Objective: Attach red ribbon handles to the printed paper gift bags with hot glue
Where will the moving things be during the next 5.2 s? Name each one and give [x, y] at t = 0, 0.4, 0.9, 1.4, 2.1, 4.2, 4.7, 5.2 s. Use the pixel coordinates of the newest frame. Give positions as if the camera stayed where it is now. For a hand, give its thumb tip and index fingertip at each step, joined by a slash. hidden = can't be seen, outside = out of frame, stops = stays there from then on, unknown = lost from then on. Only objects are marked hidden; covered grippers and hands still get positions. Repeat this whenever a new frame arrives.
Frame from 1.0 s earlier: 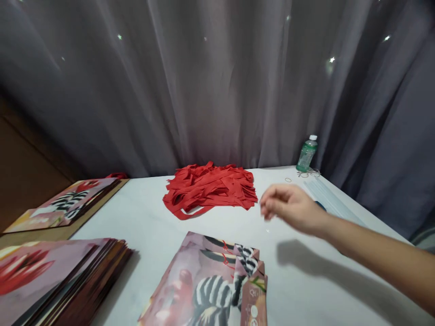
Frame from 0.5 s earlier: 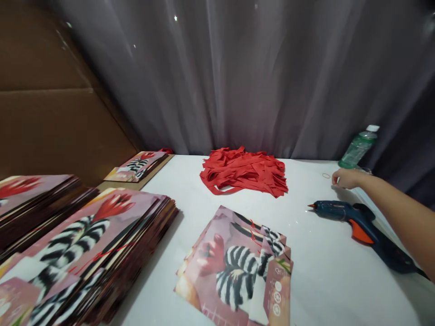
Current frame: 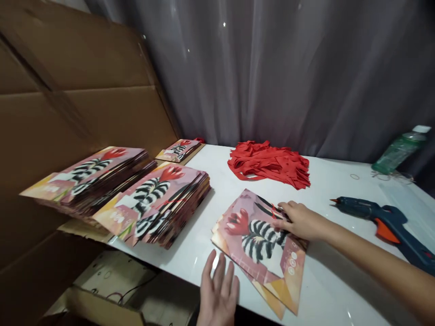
small stack of printed gift bags: [262, 244] [265, 275] [277, 230] [273, 246] [256, 208] [251, 224] [251, 224] [241, 227]
tall stack of printed gift bags: [155, 201] [155, 201] [155, 201] [155, 201] [155, 201] [132, 215] [132, 210] [129, 205]
left hand: [220, 285]/[213, 257] [235, 257]/[235, 245] [237, 235]/[231, 219] [240, 250]/[240, 231] [146, 264]/[112, 253] [169, 248]/[104, 252] [167, 245]/[95, 253] [142, 246]/[91, 243]
right hand: [274, 221]/[278, 214] [284, 237]/[291, 229] [297, 230]/[292, 219] [296, 245]/[292, 226] [289, 229]/[288, 206] unknown

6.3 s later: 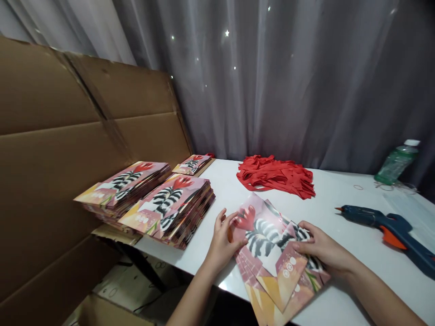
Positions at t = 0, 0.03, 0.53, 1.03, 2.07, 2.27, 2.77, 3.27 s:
small stack of printed gift bags: [277, 255] [278, 255] [263, 229] [229, 220] [230, 214] [227, 215] [233, 196] [233, 188]
printed gift bag with butterfly: hidden hidden hidden hidden hidden [218, 277] [228, 258] [232, 247]
left hand: [244, 236]/[238, 215] [244, 236]/[239, 215] [258, 258]/[236, 218] [205, 241]/[204, 226] unknown
right hand: [291, 245]/[295, 235] [291, 244]/[294, 234] [285, 230]/[280, 224] [254, 227]/[258, 234] [289, 274]/[286, 232] [238, 284]/[237, 228] [243, 213]/[241, 203] [242, 199]/[239, 193]

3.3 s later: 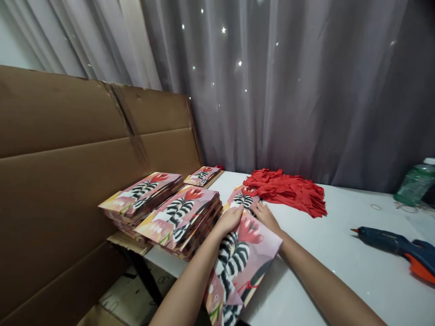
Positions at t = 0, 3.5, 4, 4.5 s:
printed gift bag with butterfly: [241, 263] [275, 210] [259, 220] [247, 226]
left hand: [246, 201]/[242, 217] [261, 236]/[251, 211] unknown
right hand: [252, 212]/[248, 206] [251, 240]/[246, 232] [283, 201]/[283, 199] [284, 192]/[287, 189]

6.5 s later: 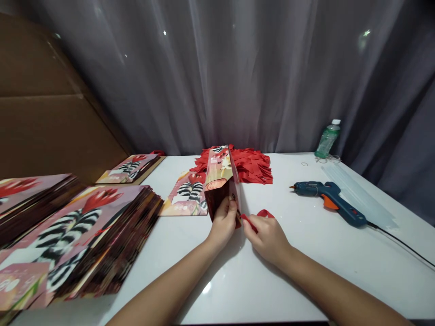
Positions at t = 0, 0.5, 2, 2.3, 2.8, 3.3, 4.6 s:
printed gift bag with butterfly: [222, 181] [228, 181] [234, 181] [233, 181] [227, 178] [228, 178] [220, 179]
red ribbon handle: [262, 215] [259, 217] [274, 216] [262, 236] [263, 224] [257, 221] [335, 225]
left hand: [234, 197]/[238, 204] [240, 201]/[241, 211] [240, 202]/[242, 213] [241, 202]/[241, 214] [237, 198]/[239, 207] [237, 198]/[237, 207] [233, 197]/[234, 207]

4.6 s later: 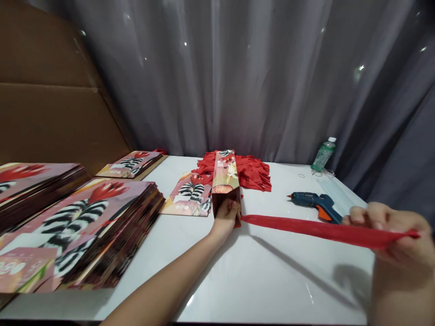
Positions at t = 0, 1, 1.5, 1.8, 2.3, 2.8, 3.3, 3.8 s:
printed gift bag with butterfly: [226, 181] [229, 187] [229, 187] [229, 187] [229, 187] [230, 184] [235, 186] [233, 187]
red ribbon handle: [330, 232] [259, 256] [261, 259] [262, 261] [262, 260] [259, 252] [256, 249] [252, 248]
left hand: [237, 199]/[236, 209] [254, 312]/[248, 313] unknown

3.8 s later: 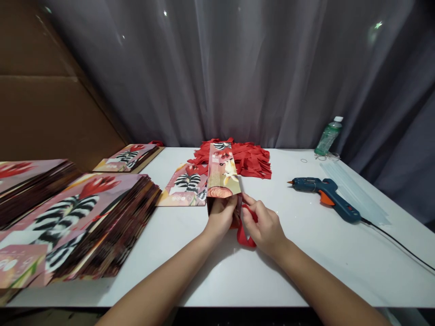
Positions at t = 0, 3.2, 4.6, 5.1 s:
printed gift bag with butterfly: [224, 177] [246, 188] [244, 186] [245, 183]
red ribbon handle: [245, 239] [254, 263] [250, 265] [246, 254]
left hand: [235, 191]/[237, 188] [272, 216]/[271, 214] [221, 218]/[209, 204] [231, 216]/[236, 214]
right hand: [246, 211]/[242, 209] [261, 269]/[264, 278] [275, 218]/[267, 197] [259, 215]/[251, 210]

